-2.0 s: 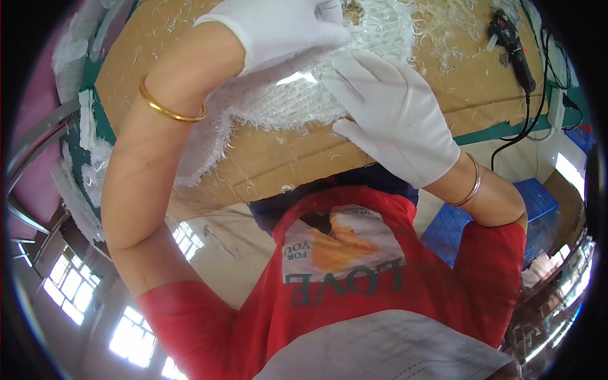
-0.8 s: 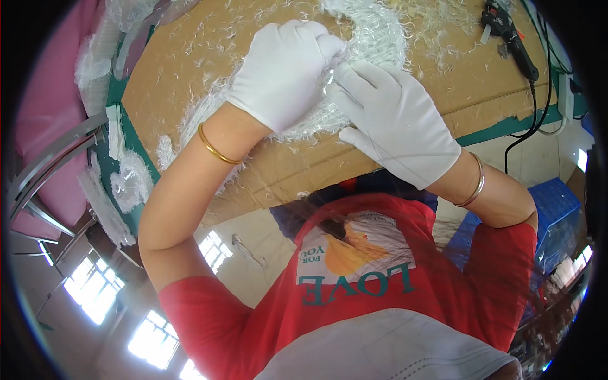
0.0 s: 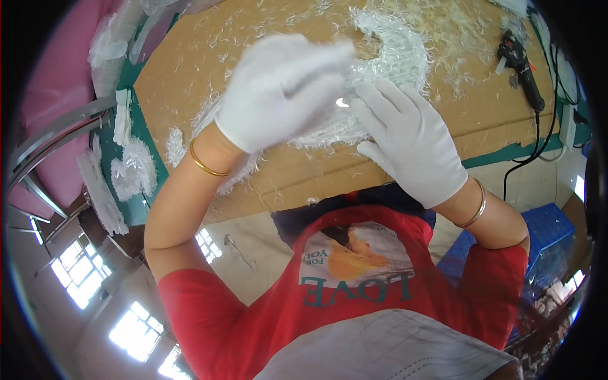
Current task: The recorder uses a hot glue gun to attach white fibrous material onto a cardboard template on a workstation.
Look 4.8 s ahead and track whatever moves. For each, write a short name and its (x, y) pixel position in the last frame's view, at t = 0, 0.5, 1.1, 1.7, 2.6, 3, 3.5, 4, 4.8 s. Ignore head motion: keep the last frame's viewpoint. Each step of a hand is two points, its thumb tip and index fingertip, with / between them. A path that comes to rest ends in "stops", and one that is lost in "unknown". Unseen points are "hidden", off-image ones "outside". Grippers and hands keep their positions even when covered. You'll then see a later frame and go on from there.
black hot glue gun: (520, 68) (520, 68) (520, 68) (520, 68) (524, 59) (552, 64) (241, 148) (242, 129) (231, 128)
left hand: (331, 87)/(343, 51) (334, 114)/(347, 65) (314, 123)/(318, 85) (304, 105)/(298, 77) (233, 162)/(218, 132) (211, 168)/(170, 152) (203, 174)/(171, 165) (198, 170)/(176, 156) (200, 171)/(178, 156)
right hand: (368, 146)/(361, 108) (372, 146)/(357, 102) (365, 135)/(339, 106) (368, 137)/(346, 109) (526, 69)/(533, 37) (544, 68)/(547, 61) (233, 176)/(230, 159) (229, 163)/(239, 148) (232, 162)/(225, 157)

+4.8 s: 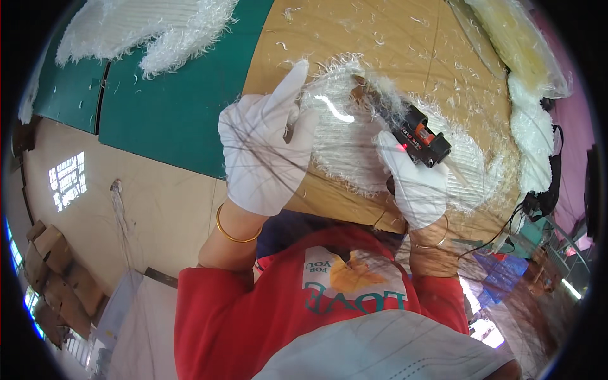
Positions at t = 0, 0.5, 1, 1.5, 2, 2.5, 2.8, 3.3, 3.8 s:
black hot glue gun: (410, 128) (408, 132) (407, 130) (399, 134) (404, 135) (401, 138) (400, 139) (393, 151) (395, 158)
left hand: (309, 117)/(303, 70) (300, 114)/(301, 65) (303, 113)/(304, 66) (302, 117)/(303, 70) (303, 111)/(306, 66) (304, 115)/(305, 69) (301, 113)/(308, 69) (306, 121)/(320, 104) (308, 123)/(316, 101)
right hand: (375, 151)/(373, 140) (372, 145)/(375, 133) (375, 146)/(381, 137) (372, 154)/(375, 140) (371, 151)/(375, 143) (371, 164)/(370, 147) (371, 161)/(367, 142) (376, 182)/(367, 156) (367, 170)/(377, 166)

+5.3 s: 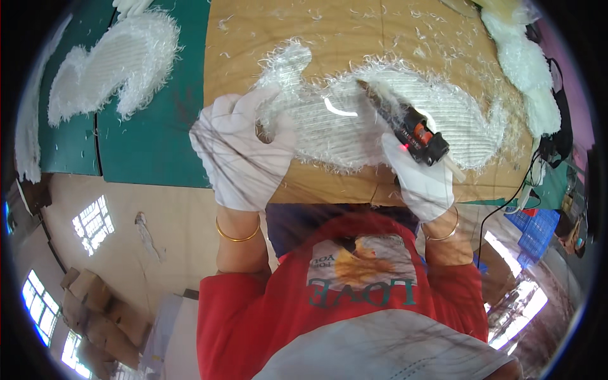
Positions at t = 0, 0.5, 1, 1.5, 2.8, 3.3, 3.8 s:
black hot glue gun: (409, 126) (400, 132) (397, 134) (414, 124) (449, 129) (457, 137) (452, 131)
right hand: (379, 142)/(385, 143) (371, 147)/(378, 142) (372, 154)/(375, 149) (388, 135)/(390, 127) (424, 136)/(423, 124) (432, 145)/(428, 140) (427, 140)/(423, 132)

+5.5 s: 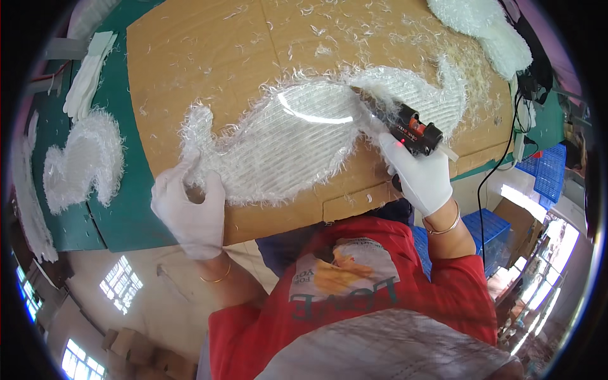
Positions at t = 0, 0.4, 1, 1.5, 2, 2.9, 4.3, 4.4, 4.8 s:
black hot glue gun: (403, 123) (449, 117) (507, 119) stops
white furry mustache-shaped piece: (350, 109) (350, 109) (350, 109) (350, 109) (350, 109) (350, 109) (317, 119) (339, 112) (320, 142)
left hand: (206, 177)/(196, 157) (203, 175)/(182, 152) (332, 109)/(318, 49) (334, 124)/(330, 84) (340, 128)/(337, 88) (329, 135)/(318, 102) (206, 155)/(199, 144) (207, 155)/(198, 142) (202, 153)/(196, 132)
right hand: (376, 143)/(377, 131) (434, 124)/(426, 128) (408, 134)/(419, 92) (382, 146)/(388, 99) (383, 143)/(389, 96) (390, 138)/(395, 92) (304, 104)/(292, 41) (329, 64)/(318, 18) (261, 160)/(189, 72)

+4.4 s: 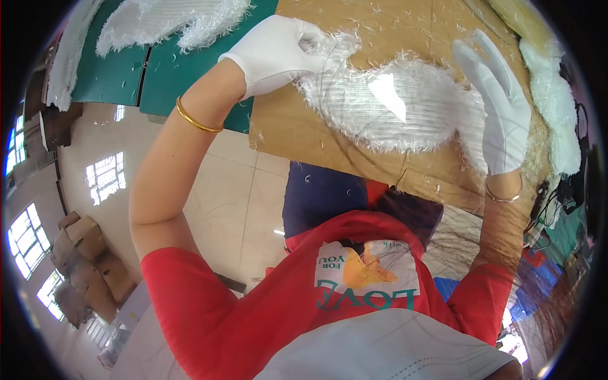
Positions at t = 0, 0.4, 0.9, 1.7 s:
white furry mustache-shaped piece: (451, 106) (424, 119) (447, 111) (409, 120)
left hand: (327, 69)/(317, 57) (327, 64)/(321, 48) (321, 67)/(320, 54) (330, 62)/(331, 56)
right hand: (474, 69)/(472, 38) (409, 92)/outside (319, 88)/(352, 25) (383, 49)/(412, 7)

